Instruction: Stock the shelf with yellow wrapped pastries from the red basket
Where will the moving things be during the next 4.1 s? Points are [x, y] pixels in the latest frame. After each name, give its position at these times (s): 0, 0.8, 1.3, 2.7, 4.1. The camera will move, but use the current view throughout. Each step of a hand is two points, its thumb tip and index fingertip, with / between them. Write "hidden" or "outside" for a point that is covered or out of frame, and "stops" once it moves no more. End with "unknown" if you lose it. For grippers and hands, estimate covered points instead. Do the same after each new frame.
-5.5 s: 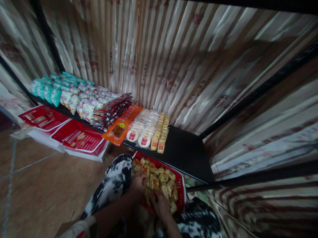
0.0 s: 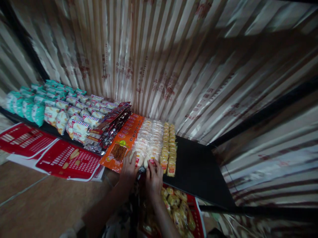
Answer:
yellow wrapped pastry: hidden hidden hidden [176, 196] [197, 167]
left hand: [138, 164]/[137, 153] [141, 164]/[137, 152] [140, 173]/[140, 162] [178, 201]/[182, 187] [194, 176]/[190, 168]
right hand: [149, 169]/[148, 161] [151, 175]/[148, 165] [164, 203]/[159, 193] [186, 217]/[179, 204] [200, 173]/[198, 169]

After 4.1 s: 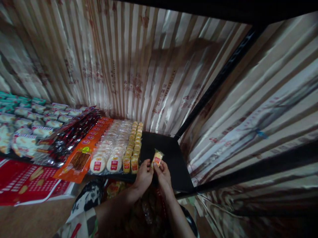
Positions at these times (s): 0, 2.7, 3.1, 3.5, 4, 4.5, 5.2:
yellow wrapped pastry: [158, 159] [145, 129] stops

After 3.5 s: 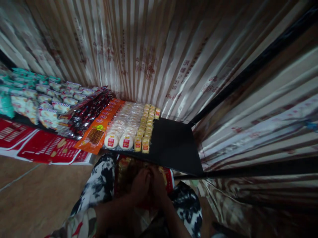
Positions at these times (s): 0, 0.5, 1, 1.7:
left hand: [149, 174]/[152, 172] [133, 172]/[137, 166] [133, 175]/[134, 163] [150, 168]/[150, 164]
right hand: [152, 174]/[147, 168] [136, 172]/[134, 169] [143, 171]/[141, 168] [155, 168]/[155, 165]

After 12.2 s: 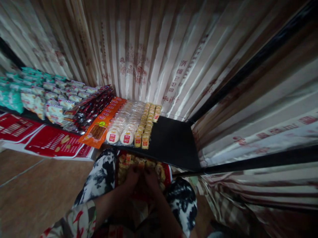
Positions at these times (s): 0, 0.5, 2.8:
left hand: [140, 170]/[139, 167] [147, 169]/[152, 165] unknown
right hand: [143, 168]/[141, 168] [155, 168]/[155, 164] unknown

